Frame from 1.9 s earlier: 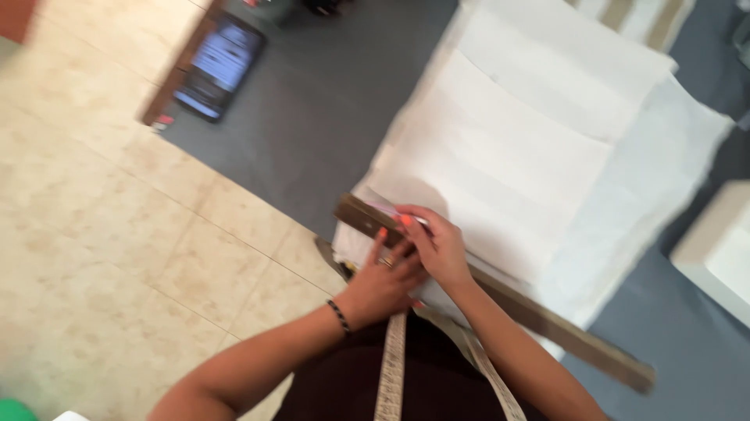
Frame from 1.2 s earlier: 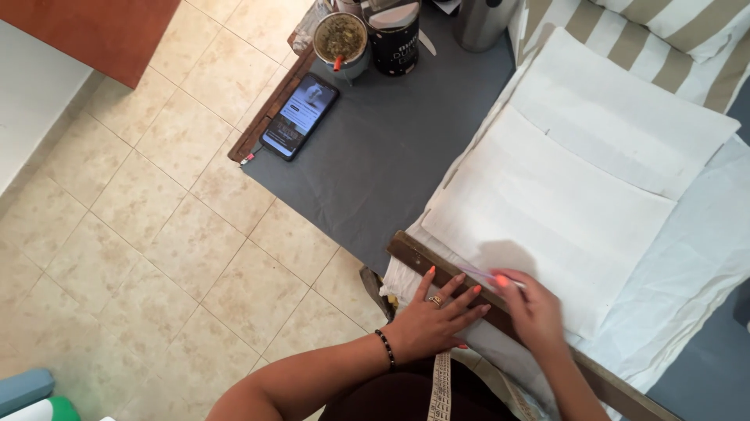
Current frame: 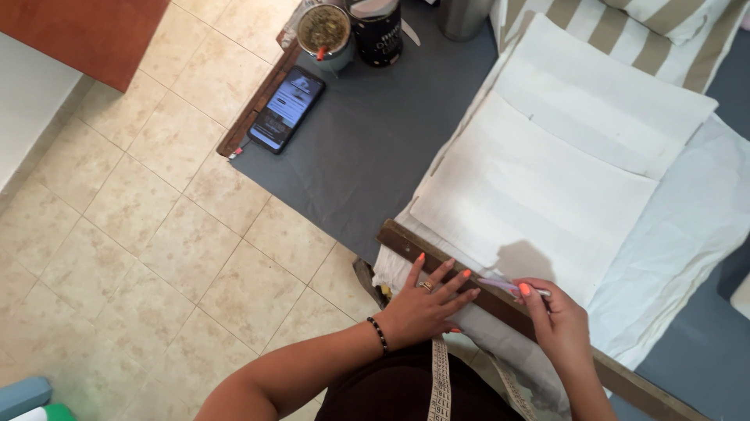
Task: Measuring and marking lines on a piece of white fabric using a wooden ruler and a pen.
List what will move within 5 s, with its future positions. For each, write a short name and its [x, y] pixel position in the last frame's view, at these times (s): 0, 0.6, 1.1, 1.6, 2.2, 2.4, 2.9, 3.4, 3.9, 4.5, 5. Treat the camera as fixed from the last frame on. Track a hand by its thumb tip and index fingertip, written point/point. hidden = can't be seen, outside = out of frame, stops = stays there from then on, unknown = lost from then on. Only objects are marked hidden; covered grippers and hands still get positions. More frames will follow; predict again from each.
long wooden ruler: [533, 327] [516, 313] [512, 310] [507, 307] [508, 307] [508, 308] [508, 307] [512, 309] [512, 309] [511, 310] [508, 320]
lilac pen: [513, 287] [512, 281] [513, 283] [523, 291] [595, 333] [607, 344] [631, 353] [619, 359] [621, 357] [619, 357] [642, 395]
left hand: [457, 331]/[477, 292] [460, 327]/[482, 294] [457, 327]/[480, 294] [461, 325]/[483, 293] [462, 327]/[484, 291] [462, 326]/[484, 291] [458, 324]/[482, 293] [460, 322]/[480, 292] [462, 323]/[481, 292] [460, 320]/[480, 292] [437, 296]/[454, 264]
right hand: [525, 289]/[516, 283] [527, 282]/[518, 276] [528, 287]/[517, 280] [534, 295]/[525, 288] [611, 336]/[601, 330] [623, 345]/[615, 340] [631, 340]/[627, 325] [598, 335]/[588, 333] [595, 332]/[584, 334] [591, 333]/[585, 335] [599, 399]/[619, 368]

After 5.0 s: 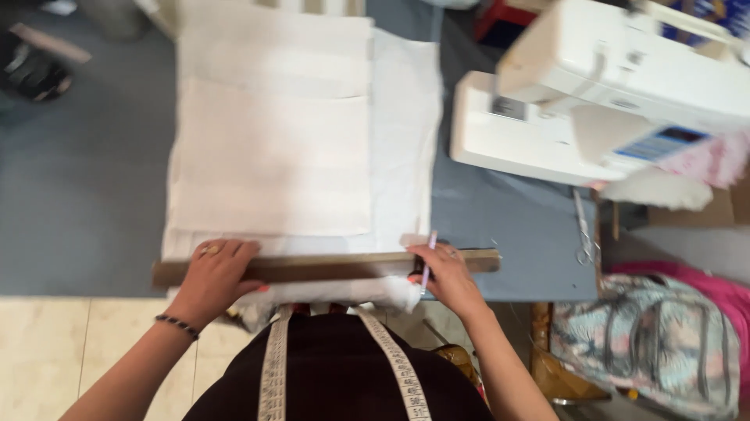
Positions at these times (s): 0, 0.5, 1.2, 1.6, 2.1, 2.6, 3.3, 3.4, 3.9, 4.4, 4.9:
long wooden ruler: [328, 268] [421, 261] [521, 234] [535, 235] [530, 245] stops
lilac pen: [429, 260] [560, 263] [596, 261] [611, 270] [512, 263] [367, 204] [307, 154] [303, 133] [299, 142] [283, 175] [259, 171]
folded white and beige striped fabric: [274, 123] [274, 123] [274, 123] [274, 123] [274, 123] [263, 123] [204, 187] [207, 185] [164, 223] [163, 231] [154, 246]
metal scissors: [584, 229] [584, 229] [581, 244] [594, 249] [492, 242] [472, 219] stops
left hand: [257, 287]/[255, 250] [373, 271]/[367, 265] [473, 292]/[480, 247] [461, 301]/[479, 281] [266, 243]/[304, 218] [165, 215]/[170, 215] [100, 175]/[92, 170] [106, 160]/[105, 152] outside [10, 223]/[16, 213] [37, 238]/[31, 229]
right hand: [408, 282]/[408, 251] [533, 255]/[547, 243] [572, 267]/[591, 253] [589, 281]/[604, 261] [492, 266]/[502, 250] [336, 204]/[362, 198] [280, 150]/[300, 144] [278, 132]/[300, 122] [283, 140]/[288, 143] [261, 182]/[278, 170] [232, 178]/[252, 160]

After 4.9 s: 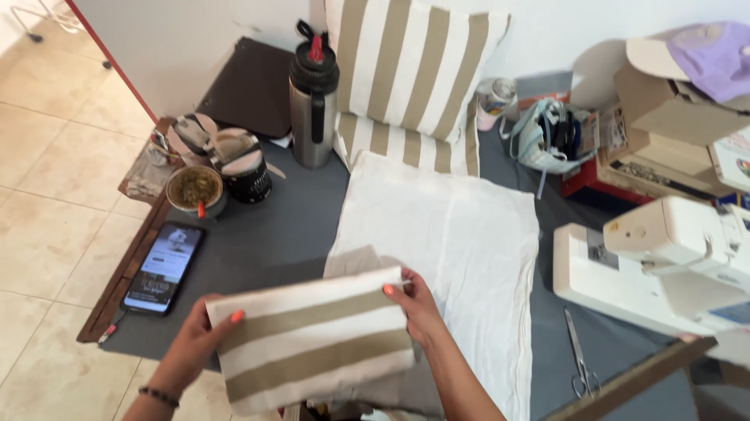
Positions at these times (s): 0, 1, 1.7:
lilac pen: [405, 283] [497, 79] [520, 195]
folded white and beige striped fabric: [314, 337] [403, 67] [402, 89]
left hand: [237, 316]/[229, 307] [328, 30]/[319, 27] [282, 15]/[291, 8]
right hand: [387, 287]/[396, 272] [478, 67]/[498, 56] [519, 180]/[525, 170]

